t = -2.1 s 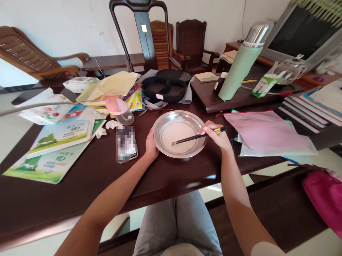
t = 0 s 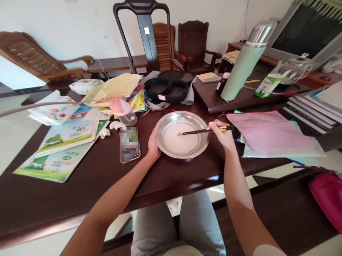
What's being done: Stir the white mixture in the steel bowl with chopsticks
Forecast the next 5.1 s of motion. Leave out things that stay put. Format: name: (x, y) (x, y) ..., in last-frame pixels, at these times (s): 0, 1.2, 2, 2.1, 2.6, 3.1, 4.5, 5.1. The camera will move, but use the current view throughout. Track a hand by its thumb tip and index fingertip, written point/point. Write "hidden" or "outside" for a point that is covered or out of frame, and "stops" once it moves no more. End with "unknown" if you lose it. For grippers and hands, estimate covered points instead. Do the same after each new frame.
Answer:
pair of black chopsticks: (205, 131) (201, 137) (213, 133) (206, 136) (206, 136) (204, 136) (210, 135) (200, 137)
right hand: (209, 123)/(207, 131) (204, 128)/(203, 136) (217, 119)/(213, 132) (208, 124)/(207, 135) (208, 124)/(208, 135) (206, 125)/(206, 135) (214, 121)/(211, 134) (204, 128)/(203, 137)

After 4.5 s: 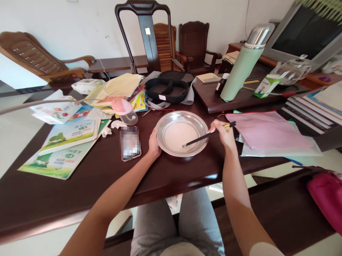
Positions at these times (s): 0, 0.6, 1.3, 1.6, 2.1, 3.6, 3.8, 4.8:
pair of black chopsticks: (209, 134) (200, 136) (208, 130) (198, 135) (199, 134) (199, 133) (213, 130) (215, 131)
right hand: (213, 121)/(211, 133) (204, 127)/(203, 136) (211, 120)/(209, 130) (202, 128)/(201, 134) (203, 127)/(201, 134) (202, 127)/(201, 133) (218, 118)/(214, 130) (220, 118)/(215, 131)

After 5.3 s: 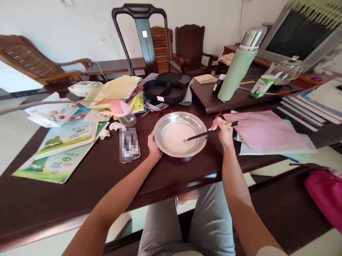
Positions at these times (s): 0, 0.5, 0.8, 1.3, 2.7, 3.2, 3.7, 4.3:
pair of black chopsticks: (211, 132) (208, 133) (208, 129) (210, 128) (198, 130) (202, 129) (200, 130) (207, 126)
right hand: (217, 117)/(214, 132) (215, 119)/(212, 133) (216, 119)/(211, 131) (217, 117)/(212, 129) (198, 122)/(199, 129) (210, 121)/(212, 121) (215, 119)/(210, 123) (216, 116)/(216, 118)

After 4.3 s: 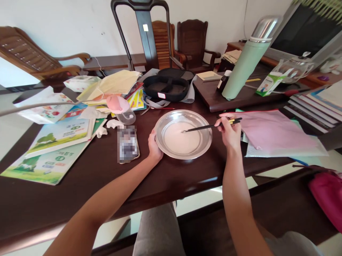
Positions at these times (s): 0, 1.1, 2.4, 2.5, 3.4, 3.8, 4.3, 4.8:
pair of black chopsticks: (212, 126) (211, 131) (209, 133) (203, 132) (205, 130) (204, 131) (205, 128) (211, 128)
right hand: (222, 115)/(221, 117) (226, 113)/(221, 126) (224, 116)/(218, 128) (217, 119)/(213, 128) (220, 118)/(217, 128) (219, 118)/(214, 128) (221, 116)/(216, 127) (227, 113)/(221, 126)

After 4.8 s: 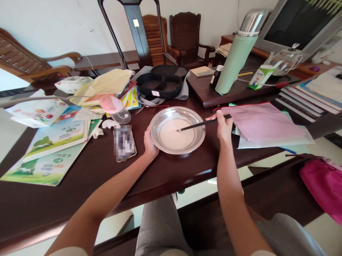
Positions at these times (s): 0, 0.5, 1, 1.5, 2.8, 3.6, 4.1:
pair of black chopsticks: (204, 123) (206, 127) (199, 129) (198, 126) stops
right hand: (218, 108)/(213, 121) (219, 108)/(214, 121) (213, 111)/(210, 124) (210, 113)/(208, 123) (213, 110)/(210, 122) (209, 114)/(207, 123) (210, 112)/(208, 122)

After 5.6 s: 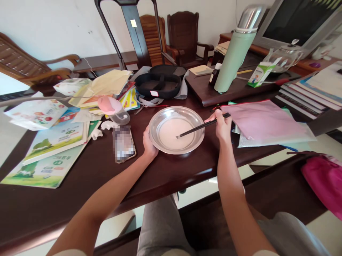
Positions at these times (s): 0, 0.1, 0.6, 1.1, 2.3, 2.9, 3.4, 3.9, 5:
pair of black chopsticks: (204, 125) (197, 126) (195, 125) (199, 122) (197, 124) (203, 124) (206, 125) (203, 126) (198, 123)
right hand: (216, 107)/(212, 121) (209, 112)/(207, 123) (207, 113)/(206, 123) (212, 109)/(211, 121) (210, 111)/(207, 122) (216, 107)/(213, 121) (222, 105)/(214, 120) (217, 108)/(212, 122) (209, 111)/(206, 122)

